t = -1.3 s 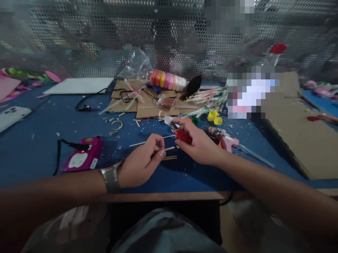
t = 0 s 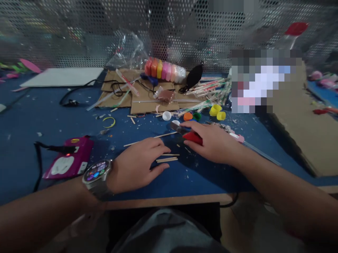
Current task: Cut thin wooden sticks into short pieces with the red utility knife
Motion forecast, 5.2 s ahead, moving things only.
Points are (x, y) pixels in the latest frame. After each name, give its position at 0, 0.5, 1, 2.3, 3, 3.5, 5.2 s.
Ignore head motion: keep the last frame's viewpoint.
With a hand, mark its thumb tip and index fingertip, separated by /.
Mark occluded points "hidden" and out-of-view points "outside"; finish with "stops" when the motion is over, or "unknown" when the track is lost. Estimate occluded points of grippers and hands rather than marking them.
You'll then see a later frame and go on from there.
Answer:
red utility knife: (192, 137) (193, 137) (194, 152) (192, 154) (192, 149) (184, 168) (197, 164)
left hand: (168, 163)/(171, 154) (166, 160)/(170, 154) (163, 161)/(163, 156) (153, 155)/(156, 157) (165, 157)/(168, 162) (166, 157)/(169, 162) (160, 157)/(164, 161)
right hand: (185, 140)/(180, 125) (186, 141)/(178, 128) (184, 161)/(173, 135) (184, 159)/(170, 138) (183, 150)/(172, 134) (182, 149)/(174, 133) (191, 167)/(172, 149)

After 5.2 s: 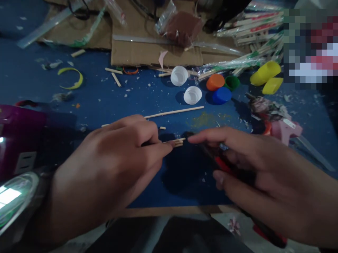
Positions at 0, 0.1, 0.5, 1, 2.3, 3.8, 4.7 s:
red utility knife: (232, 177) (226, 174) (222, 179) (217, 177) (212, 174) (209, 171) (208, 170)
bunch of short wooden sticks: (176, 143) (175, 143) (170, 144) (170, 144) (167, 147) (163, 149) (167, 146)
left hand: (163, 152)/(167, 154) (164, 149)/(169, 151) (170, 152)/(160, 165) (159, 150)/(160, 161) (159, 152)/(155, 164) (157, 152)/(151, 171) (159, 150)/(155, 165)
right hand: (214, 173)/(184, 140) (208, 172)/(182, 135) (206, 173)/(185, 143) (201, 169)/(181, 143) (204, 167)/(182, 143) (202, 166)/(180, 142) (203, 159)/(185, 137)

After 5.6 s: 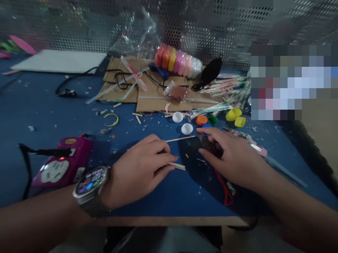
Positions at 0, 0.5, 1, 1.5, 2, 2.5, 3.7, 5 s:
red utility knife: (218, 169) (217, 165) (220, 161) (220, 156) (221, 163) (221, 180) (222, 175) (218, 165)
long thin wooden stick: (167, 141) (161, 142) (167, 139) (170, 133) (170, 134) (185, 148) (162, 128) (158, 145)
left hand: (173, 163)/(178, 162) (155, 142)/(155, 146) (157, 140)/(157, 144) (164, 141)/(169, 145) (169, 145)/(170, 148) (187, 160)/(184, 161) (160, 133)/(163, 147) (166, 137)/(171, 146)
right hand: (202, 147)/(197, 131) (200, 148)/(195, 129) (204, 142)/(200, 122) (205, 140)/(204, 137) (200, 152)/(200, 143) (200, 187)/(184, 183) (195, 155)/(192, 154) (201, 145)/(191, 138)

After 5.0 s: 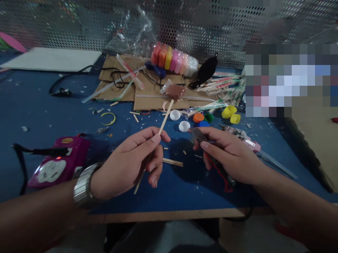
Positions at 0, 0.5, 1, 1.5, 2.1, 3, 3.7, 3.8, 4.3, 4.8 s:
red utility knife: (214, 160) (213, 155) (222, 154) (220, 156) (216, 161) (217, 162) (209, 178) (209, 178) (206, 181) (208, 179)
long thin wooden stick: (156, 143) (156, 164) (163, 160) (167, 163) (165, 164) (166, 164) (166, 167) (166, 168) stops
left hand: (164, 134)/(169, 142) (171, 151)/(180, 162) (176, 156)/(180, 168) (178, 162)/(182, 169) (178, 160)/(185, 169) (180, 161)/(185, 168) (187, 162)/(177, 175) (186, 161)/(178, 177) (188, 162)/(181, 177) (186, 159)/(183, 173)
right hand: (198, 142)/(189, 136) (200, 144)/(189, 132) (216, 149)/(201, 126) (214, 153)/(202, 130) (213, 158)/(205, 140) (216, 154)/(215, 144) (204, 175)/(206, 165) (205, 176)/(207, 164) (198, 181)/(203, 167) (198, 181)/(200, 167)

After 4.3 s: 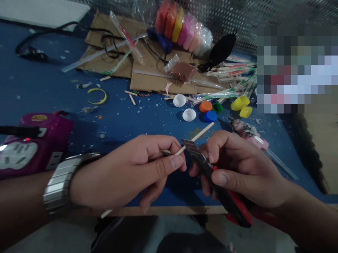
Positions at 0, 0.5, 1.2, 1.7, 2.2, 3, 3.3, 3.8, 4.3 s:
red utility knife: (218, 183) (220, 180) (218, 178) (216, 180) (213, 184) (212, 181) (205, 165) (208, 132) (203, 136)
long thin wooden stick: (165, 164) (165, 164) (165, 161) (166, 163) (165, 165) (164, 162) (163, 154) (154, 138) (149, 140)
left hand: (195, 157)/(183, 173) (193, 154)/(185, 168) (186, 149)/(180, 169) (193, 163)/(180, 178) (184, 157)/(172, 182) (181, 158)/(176, 178) (170, 152)/(170, 169) (158, 135)/(160, 138) (150, 136)/(152, 142)
right hand: (208, 182)/(215, 165) (205, 181)/(210, 164) (206, 170)/(206, 163) (202, 174)/(203, 166) (199, 179)/(200, 171) (199, 173)/(200, 166) (190, 158)/(196, 155) (201, 135)/(200, 115) (198, 137)/(181, 122)

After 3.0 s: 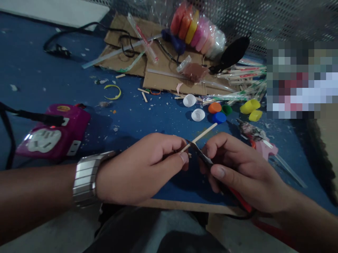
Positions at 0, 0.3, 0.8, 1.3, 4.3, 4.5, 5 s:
red utility knife: (221, 177) (214, 162) (219, 130) (212, 134) (200, 144) (197, 142) (197, 143)
long thin wooden stick: (174, 156) (172, 149) (163, 134) (157, 136) (165, 137) stops
left hand: (190, 153)/(186, 172) (180, 147)/(179, 164) (168, 131)/(168, 134) (160, 132)/(160, 138) (153, 154)/(167, 148) (150, 154)/(165, 150) (153, 149)/(164, 149)
right hand: (209, 168)/(208, 162) (200, 154)/(205, 152) (211, 134)/(212, 114) (207, 135)/(191, 120) (207, 153)/(186, 138) (201, 151)/(181, 134) (203, 152)/(180, 135)

